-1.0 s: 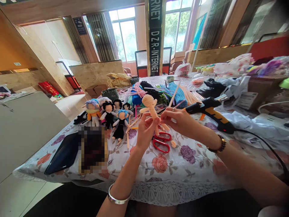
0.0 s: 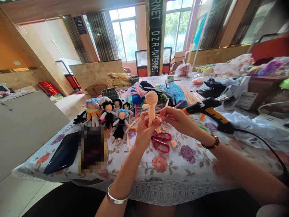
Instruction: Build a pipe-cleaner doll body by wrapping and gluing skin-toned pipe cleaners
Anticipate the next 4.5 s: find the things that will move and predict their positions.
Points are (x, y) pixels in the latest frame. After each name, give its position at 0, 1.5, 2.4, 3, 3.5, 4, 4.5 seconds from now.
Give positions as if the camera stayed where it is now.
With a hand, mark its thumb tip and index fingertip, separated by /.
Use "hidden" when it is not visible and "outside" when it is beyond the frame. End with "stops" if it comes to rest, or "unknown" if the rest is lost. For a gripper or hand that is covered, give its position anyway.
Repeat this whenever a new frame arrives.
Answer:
peach pipe-cleaner doll body: (152, 110) (152, 112) (151, 112) (152, 113) (152, 113) (146, 114) (146, 114)
long peach pipe cleaner: (166, 106) (169, 106) (170, 107) (172, 107) (171, 107) (172, 115) (172, 124)
left hand: (161, 119)/(152, 115) (159, 119)/(150, 115) (161, 120)/(150, 116) (159, 116)/(152, 113) (162, 122)/(150, 116) (150, 113)/(152, 111) (150, 114)/(150, 108)
right hand: (161, 117)/(161, 118) (160, 121)/(161, 121) (159, 123)/(162, 125) (160, 118)/(161, 119) (159, 123)/(162, 124) (165, 129)/(165, 128) (159, 121)/(160, 132)

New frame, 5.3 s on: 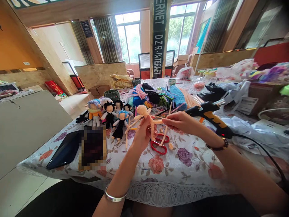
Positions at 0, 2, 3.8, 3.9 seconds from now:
peach pipe-cleaner doll body: (147, 118) (157, 120) (159, 117) (159, 117)
left hand: (151, 116)/(154, 119) (162, 125)/(161, 123) (168, 124)/(164, 115) (168, 124)/(164, 114)
right hand: (162, 120)/(173, 128) (193, 121)/(191, 110) (174, 109)/(170, 109) (173, 109)/(171, 108)

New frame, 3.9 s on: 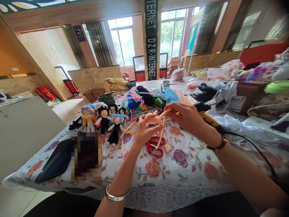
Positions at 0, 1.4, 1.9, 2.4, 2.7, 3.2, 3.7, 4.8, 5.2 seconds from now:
peach pipe-cleaner doll body: (154, 120) (147, 116) (147, 115) (150, 116) stops
black and orange hot glue gun: (202, 110) hidden (192, 106) (188, 107) (185, 109) stops
left hand: (163, 126)/(159, 117) (151, 117)/(147, 111) (152, 118)/(149, 112) (154, 119)/(151, 112) stops

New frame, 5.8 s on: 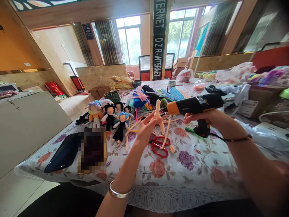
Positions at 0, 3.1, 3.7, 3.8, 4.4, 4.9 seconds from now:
peach pipe-cleaner doll body: (157, 115) (148, 115) (155, 118) (157, 119) (160, 121) (161, 121)
long peach pipe cleaner: (168, 127) (181, 114) (179, 109) (175, 114) (172, 116) (173, 118)
black and orange hot glue gun: (199, 105) (212, 113) stops
left hand: (161, 119)/(159, 111) (156, 120)/(149, 111) (161, 125)/(159, 114) (162, 126)/(162, 115) (165, 131)/(163, 116) (167, 131)/(162, 116)
right hand: (187, 119)/(187, 118) (182, 109)/(176, 111) (181, 113)/(172, 114) (180, 112)/(173, 115) (175, 115)/(170, 117) (175, 115)/(173, 118)

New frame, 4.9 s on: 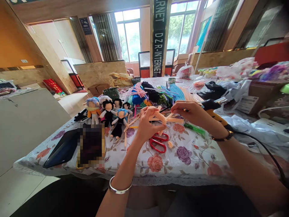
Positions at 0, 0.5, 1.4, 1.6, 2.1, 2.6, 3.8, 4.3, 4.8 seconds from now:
peach pipe-cleaner doll body: (159, 117) (161, 118) (163, 120) (163, 120) (161, 118) (161, 118) (161, 117) (161, 120) (164, 112)
long peach pipe cleaner: (172, 114) (171, 116) (172, 118) (173, 117) (204, 96) (196, 98) (205, 95) (204, 93) (208, 98)
left hand: (165, 127)/(160, 112) (166, 128)/(161, 111) (168, 130)/(163, 113) (168, 130)/(163, 114) (167, 127)/(162, 112) (167, 127)/(162, 112) (166, 125)/(160, 110) (162, 124)/(166, 114) (146, 116)/(165, 112)
right hand: (173, 110)/(171, 114) (174, 110)/(170, 117) (174, 114)/(171, 120) (175, 113)/(172, 120) (175, 113)/(167, 118) (172, 117)/(166, 119) (173, 113)/(169, 117) (167, 117)/(168, 117) (167, 112)/(168, 112)

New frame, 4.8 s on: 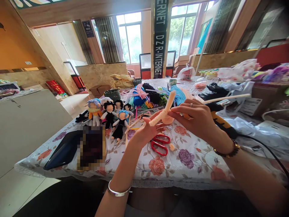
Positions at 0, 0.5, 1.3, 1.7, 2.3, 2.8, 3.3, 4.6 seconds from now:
peach pipe-cleaner doll body: (166, 115) (163, 116) (158, 116) stops
long peach pipe cleaner: (211, 101) (214, 117) (204, 125) (204, 124) (191, 105) (188, 102) (188, 103) (206, 124)
left hand: (148, 119)/(167, 114) (164, 118)/(166, 122) (154, 111)/(157, 115) (155, 113)/(157, 116) (156, 113)/(158, 118) (156, 114)/(159, 118) (158, 115)/(160, 119) (162, 118)/(162, 120)
right hand: (169, 114)/(170, 114) (169, 113)/(168, 113) (167, 114)/(164, 116) (168, 115)/(164, 117) (169, 113)/(167, 118) (168, 114)/(165, 117) (170, 117)/(163, 117) (167, 116)/(161, 117)

